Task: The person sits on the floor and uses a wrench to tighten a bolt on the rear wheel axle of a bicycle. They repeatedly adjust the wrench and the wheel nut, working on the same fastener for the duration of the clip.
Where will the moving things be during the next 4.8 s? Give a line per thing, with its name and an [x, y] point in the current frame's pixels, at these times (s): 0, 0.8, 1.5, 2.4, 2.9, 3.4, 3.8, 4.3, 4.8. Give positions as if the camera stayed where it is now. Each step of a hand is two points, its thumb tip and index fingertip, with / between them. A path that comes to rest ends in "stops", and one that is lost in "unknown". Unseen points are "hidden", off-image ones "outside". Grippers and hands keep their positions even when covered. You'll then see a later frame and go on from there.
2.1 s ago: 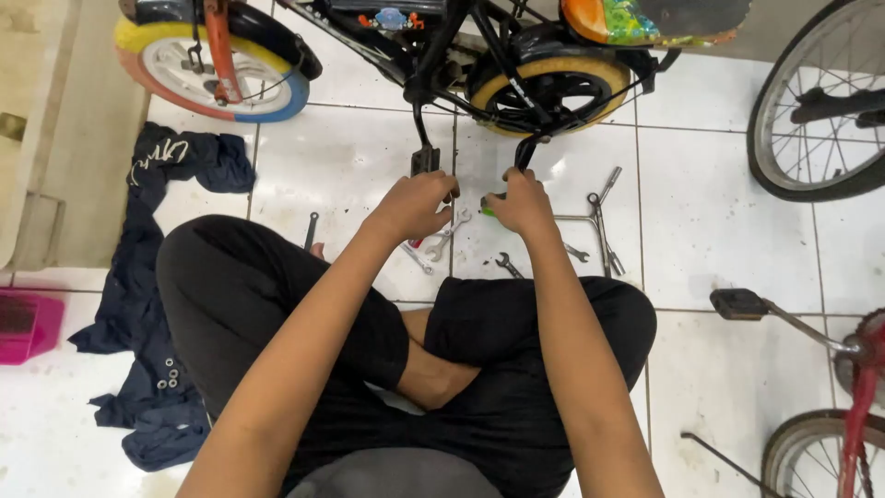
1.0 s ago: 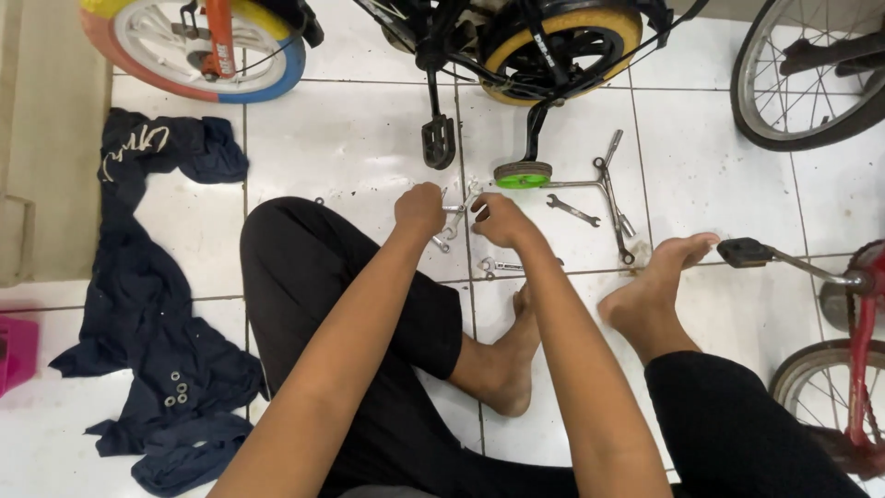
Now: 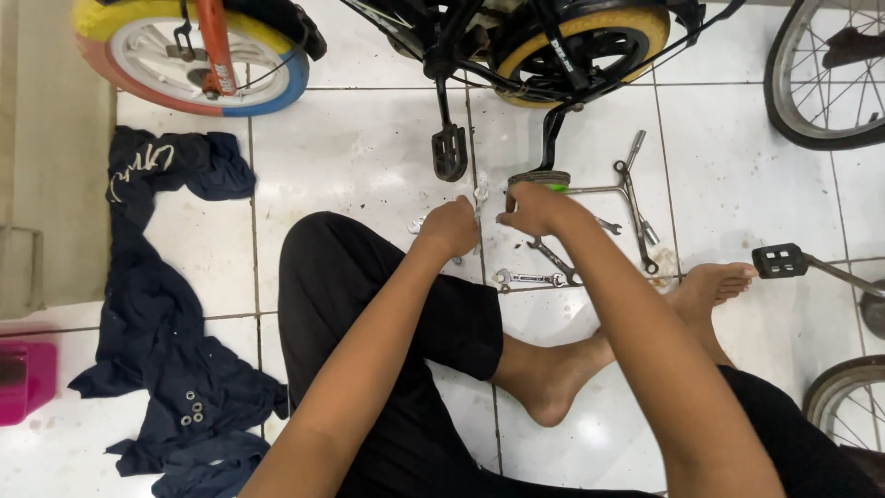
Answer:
long offset ring wrench: [636, 219] [636, 219] [636, 219] [638, 212] [648, 168] [598, 156] [637, 157] [626, 142] [629, 134]
green training wheel with black bracket: [542, 181] [542, 181] [542, 181] [542, 181] [560, 173] [547, 173] [566, 174] stops
left hand: [472, 230]/[461, 217] [496, 232]/[482, 227] [466, 229]/[464, 230] [480, 224]/[473, 220] [585, 170]/[553, 150] [552, 127]/[560, 127] [603, 184]/[551, 148] [584, 179]/[551, 155] [582, 181]/[552, 159]
right hand: [501, 214]/[511, 211] [575, 186]/[576, 177] [488, 232]/[491, 234] [622, 198]/[636, 181] [633, 169]/[634, 153] [566, 168]/[554, 151] [614, 160]/[604, 145] [603, 144]/[590, 133] [629, 140]/[617, 140]

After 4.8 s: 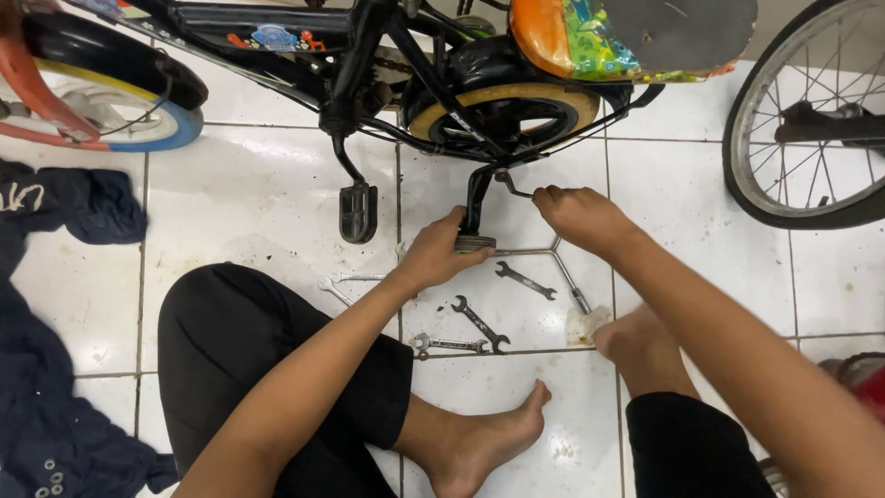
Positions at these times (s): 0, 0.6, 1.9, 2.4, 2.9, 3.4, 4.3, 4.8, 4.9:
long offset ring wrench: [553, 201] [564, 213] [538, 241] [558, 222] [564, 205] [573, 191] [579, 183] stops
left hand: [494, 252]/[471, 219] [500, 253]/[473, 219] [479, 233]/[491, 231] [485, 225]/[466, 196] [487, 227]/[472, 199] [486, 232]/[470, 202] [489, 182]/[473, 173] [492, 174]/[492, 186] [492, 173]/[491, 188]
right hand: [559, 203]/[547, 201] [558, 216]/[550, 209] [513, 245]/[511, 235] [557, 221]/[547, 225] [554, 205]/[555, 208] [561, 190]/[573, 193] [559, 185]/[593, 186] [569, 192]/[621, 201] [580, 193]/[626, 208]

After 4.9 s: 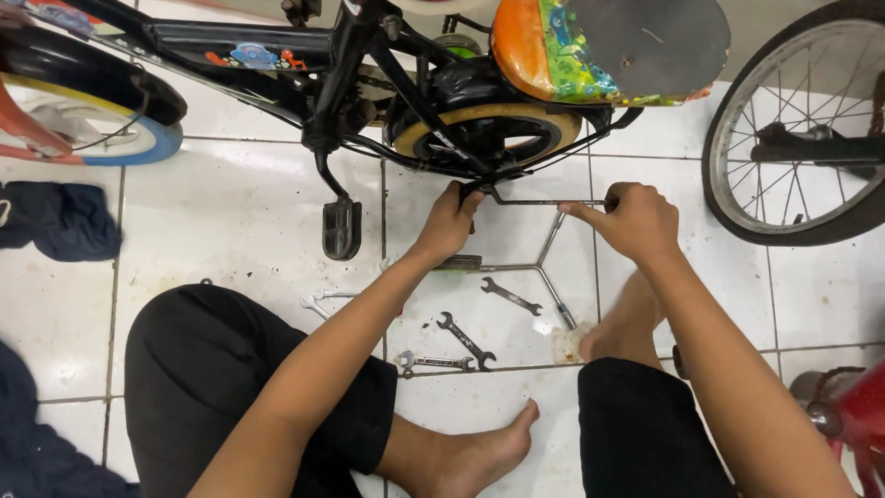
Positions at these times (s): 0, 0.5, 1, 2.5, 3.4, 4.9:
left hand: [476, 188]/[476, 202] [485, 183]/[473, 181] [482, 185]/[463, 183] [482, 183]/[472, 176] [483, 180]/[482, 188] [484, 180]/[481, 197]
right hand: [563, 208]/[609, 223] [588, 191]/[607, 199] [593, 197]/[617, 201] [599, 179]/[617, 180] [598, 198]/[610, 223] [585, 195]/[610, 197]

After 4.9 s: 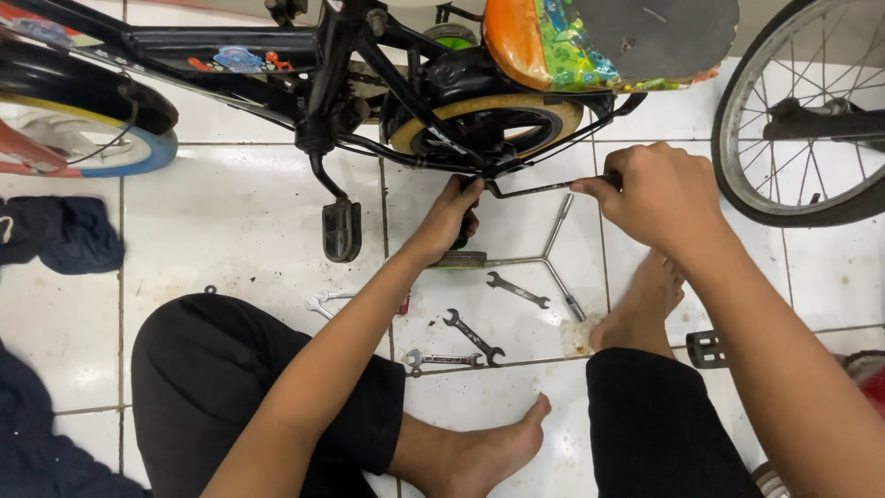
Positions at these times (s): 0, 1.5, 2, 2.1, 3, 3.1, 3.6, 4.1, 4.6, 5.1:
long offset ring wrench: [564, 185] [523, 228] stops
left hand: [482, 174]/[481, 191] [467, 220]/[476, 240] [474, 213]/[488, 230] [477, 213]/[488, 231] [481, 219]/[465, 202] [483, 224]/[459, 201] [476, 218]/[469, 216] [462, 222]/[465, 228] stops
right hand: [588, 184]/[614, 186] [518, 141]/[524, 136] [525, 130]/[521, 126] [525, 131]/[522, 127] [518, 140]/[529, 133] [516, 139]/[526, 132] [522, 140]/[532, 133] [519, 141]/[527, 138] [520, 142]/[528, 137] [521, 240]/[517, 223]

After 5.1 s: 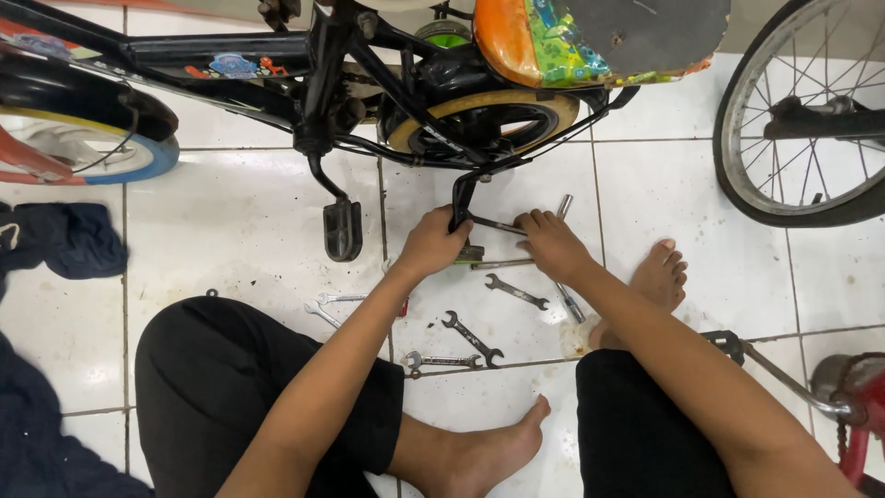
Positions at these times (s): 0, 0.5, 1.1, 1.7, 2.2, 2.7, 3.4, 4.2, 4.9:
long offset ring wrench: [517, 230] [557, 229] [549, 223] [548, 216] [548, 213] [569, 181] [539, 195] [568, 180] [567, 193]
left hand: [466, 219]/[469, 232] [465, 212]/[472, 223] [467, 220]/[453, 207] [473, 214]/[460, 199] [478, 192]/[462, 189] [478, 185]/[458, 185] [467, 182]/[463, 186] [467, 183]/[470, 194] [468, 186]/[479, 195]
right hand: [522, 241]/[518, 224] [546, 233]/[552, 229] [536, 220]/[542, 238] [544, 209]/[545, 221] [537, 210]/[546, 213] [552, 179]/[560, 181] [540, 199]/[527, 195] [554, 179]/[550, 187] [546, 200]/[546, 193]

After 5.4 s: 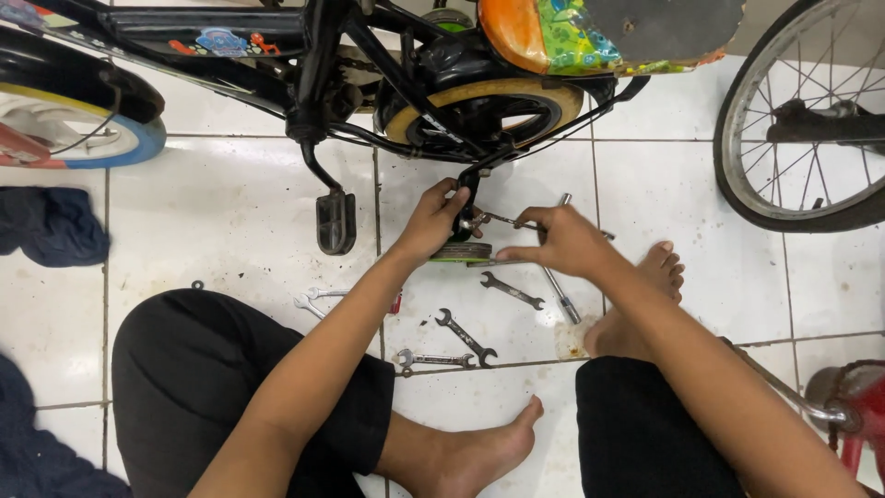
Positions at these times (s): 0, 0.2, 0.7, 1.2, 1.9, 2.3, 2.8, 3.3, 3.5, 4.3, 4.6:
long offset ring wrench: [532, 227] [499, 249] [494, 257] [528, 248] [540, 214] [537, 217] [565, 191] [570, 183] [565, 182] [569, 182] [560, 168]
right hand: [505, 261]/[517, 236] [471, 275]/[484, 235] [490, 268]/[482, 245] [511, 241]/[516, 261] [528, 213]/[532, 215] [524, 215]/[529, 217] [541, 191]/[552, 193] [542, 186]/[555, 187] [544, 184]/[554, 185] [546, 181]/[558, 186] [530, 165]/[536, 184]

